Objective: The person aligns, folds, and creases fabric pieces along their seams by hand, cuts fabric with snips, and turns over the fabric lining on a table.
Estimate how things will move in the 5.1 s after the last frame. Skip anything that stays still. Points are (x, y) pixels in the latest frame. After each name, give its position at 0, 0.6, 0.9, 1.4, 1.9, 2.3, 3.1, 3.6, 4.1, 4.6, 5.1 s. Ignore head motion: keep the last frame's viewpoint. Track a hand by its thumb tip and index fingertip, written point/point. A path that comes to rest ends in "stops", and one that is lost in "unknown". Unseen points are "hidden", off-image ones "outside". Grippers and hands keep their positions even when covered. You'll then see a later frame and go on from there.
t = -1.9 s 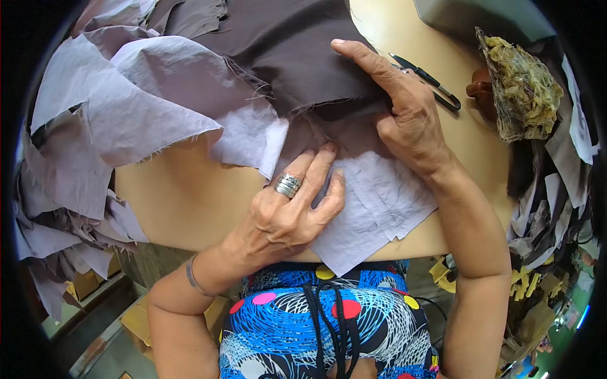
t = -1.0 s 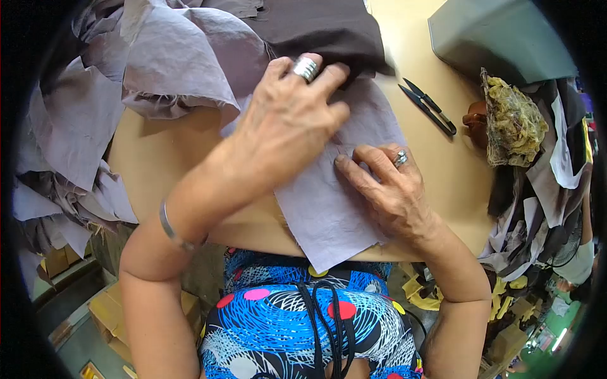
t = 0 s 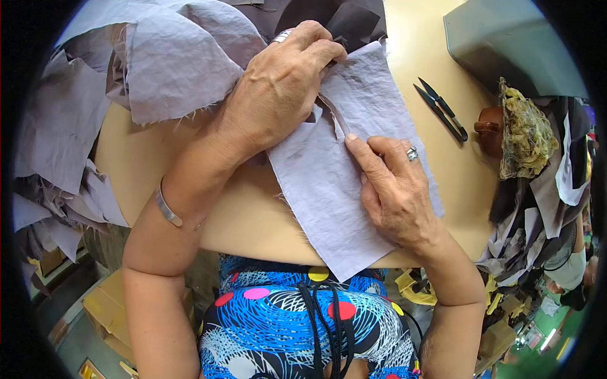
lavender and dark brown sewn fabric piece: (299, 99) (297, 102) (300, 100) (310, 100) (310, 95) (311, 94) (310, 104) stops
left hand: (314, 68)/(336, 54) (334, 99)/(334, 74) (343, 106)/(361, 88) (308, 154)/(335, 143) (310, 148)/(349, 129) (327, 142)/(346, 132) (314, 166)/(340, 153) (317, 172)/(347, 151) (314, 163)/(340, 135) (315, 161)/(338, 138) (314, 159)/(340, 132)
right hand: (370, 174)/(353, 139) (375, 180)/(350, 150) (386, 164)/(380, 129) (387, 109)/(409, 55) (388, 112)/(407, 48) (389, 114)/(407, 52) (392, 109)/(390, 56) (396, 109)/(389, 73) (395, 99)/(404, 51) (390, 104)/(387, 58) (396, 102)/(396, 50)

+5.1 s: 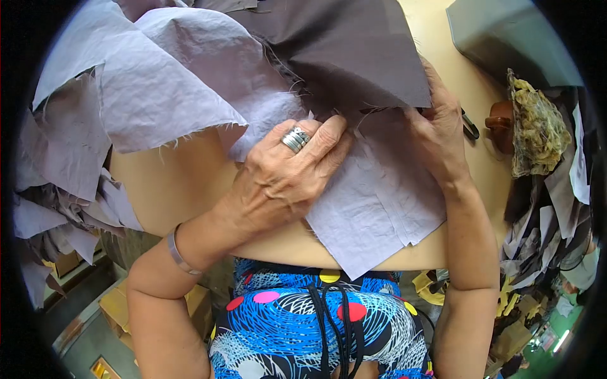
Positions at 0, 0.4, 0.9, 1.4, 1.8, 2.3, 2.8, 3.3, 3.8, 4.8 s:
lavender and dark brown sewn fabric piece: (311, 106) (316, 116) (317, 116) (318, 112) (316, 100) (317, 95) (316, 90) (319, 100) (315, 104) (319, 108)
left hand: (320, 163)/(345, 135) (328, 179)/(352, 159) (326, 179)/(347, 157) (335, 177)/(365, 154) (326, 159)/(354, 153) (322, 86)/(338, 53) (316, 55)/(304, 49) (321, 177)/(343, 157) (326, 180)/(348, 161) (329, 185)/(342, 175)
right hand: (402, 101)/(397, 47) (404, 119)/(396, 69) (392, 124)/(398, 115) (388, 115)/(378, 103) (393, 119)/(382, 96) (382, 105)/(381, 50) (381, 111)/(363, 67) (394, 111)/(403, 66) (385, 124)/(400, 121) (386, 125)/(396, 119)

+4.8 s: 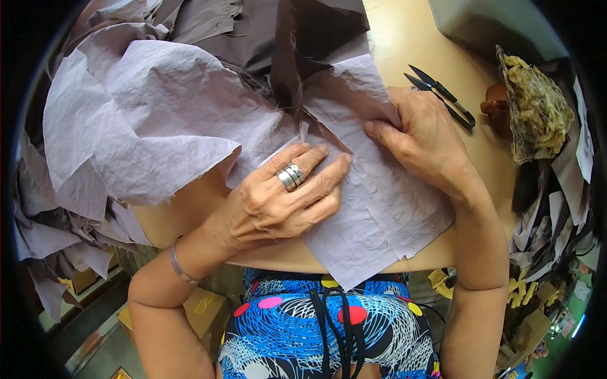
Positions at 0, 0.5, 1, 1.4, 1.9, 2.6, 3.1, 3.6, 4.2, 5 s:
lavender and dark brown sewn fabric piece: (299, 116) (300, 115) (302, 114) (301, 112) (302, 111) (303, 116) (303, 114) (304, 114) (286, 112) (289, 110)
left hand: (317, 191)/(329, 181) (318, 197)/(331, 187) (313, 185)/(322, 167) (320, 195)/(328, 179) (314, 179)/(328, 162) (323, 197)/(347, 180) (319, 177)/(334, 160) (324, 192)/(346, 180) (315, 108)/(329, 87) (305, 102)/(321, 86)
right hand: (370, 124)/(381, 116) (375, 125)/(390, 126) (369, 120)/(389, 122) (368, 121)/(386, 121) (369, 111)/(386, 116) (371, 123)/(378, 111) (369, 120)/(375, 105) (389, 124)/(389, 115) (368, 178)/(360, 160) (364, 175)/(351, 162)

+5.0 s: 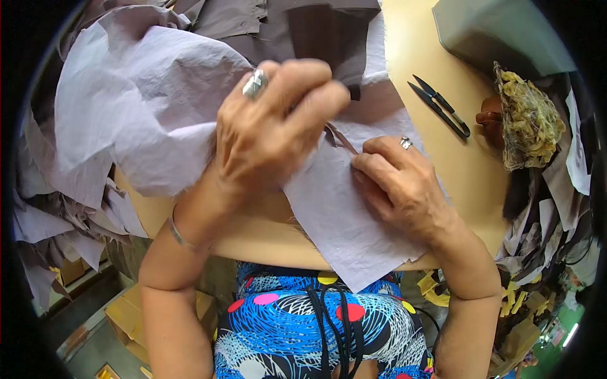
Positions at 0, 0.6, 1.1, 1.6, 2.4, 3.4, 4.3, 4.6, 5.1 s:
left hand: (319, 102)/(337, 89) (310, 157)/(331, 141) (307, 161)/(340, 148) (315, 163)/(339, 146) (306, 160)/(338, 141) (313, 175)/(329, 167) (322, 147)/(344, 140) (325, 148)/(346, 136) (313, 151)/(342, 142)
right hand: (366, 175)/(355, 162) (366, 151)/(365, 140) (368, 148)/(366, 139) (386, 96)/(395, 56) (377, 104)/(379, 94) (373, 108)/(380, 102) (364, 104)/(374, 98) (368, 117)/(378, 111) (386, 114)/(385, 105)

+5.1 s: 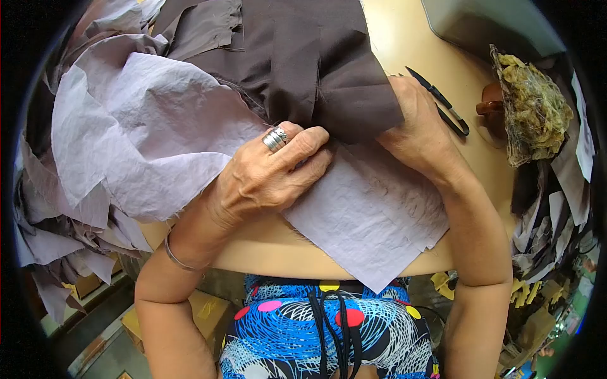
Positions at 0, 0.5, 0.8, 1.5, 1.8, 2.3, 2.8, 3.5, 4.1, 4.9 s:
lavender and dark brown sewn fabric piece: (289, 116) (286, 120) (285, 121) (287, 122) (288, 121) (287, 120) (291, 120) (277, 116) (274, 106) (280, 109)
left hand: (300, 161)/(328, 149) (301, 163)/(329, 151) (304, 164)/(329, 154) (303, 170)/(335, 156) (306, 170)/(338, 157) (316, 159)/(341, 139) (317, 154)/(323, 144) (301, 157)/(319, 143) (288, 153)/(304, 136) (307, 151)/(316, 139)
right hand: (374, 114)/(373, 105) (357, 105)/(360, 104) (353, 103)/(359, 101) (379, 114)/(376, 102) (376, 116)/(373, 101) (361, 113)/(365, 106) (357, 115)/(365, 106) (387, 201)/(374, 177) (342, 227)/(331, 187) (333, 229)/(328, 191)

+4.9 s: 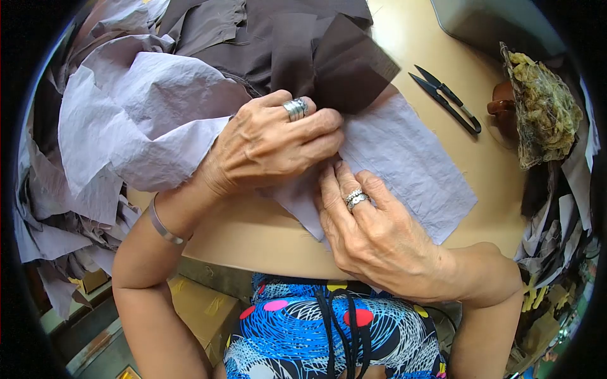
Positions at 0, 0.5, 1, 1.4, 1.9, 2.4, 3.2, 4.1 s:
lavender and dark brown sewn fabric piece: (289, 106) (295, 108) (296, 106) (288, 112) (284, 134) (289, 137) (294, 137) (276, 122)
left hand: (317, 150)/(326, 138) (327, 155)/(337, 143) (335, 151)/(341, 141) (319, 161)/(328, 146) (304, 189)/(323, 169) (312, 193)/(327, 174) (317, 199)/(333, 178) (317, 197)/(314, 194)
right hand: (343, 229)/(338, 190) (345, 233)/(348, 205) (342, 231)/(340, 197) (330, 230)/(328, 204) (371, 134)/(377, 111) (374, 140)/(372, 128) (381, 135)/(385, 123) (374, 136)/(373, 118)

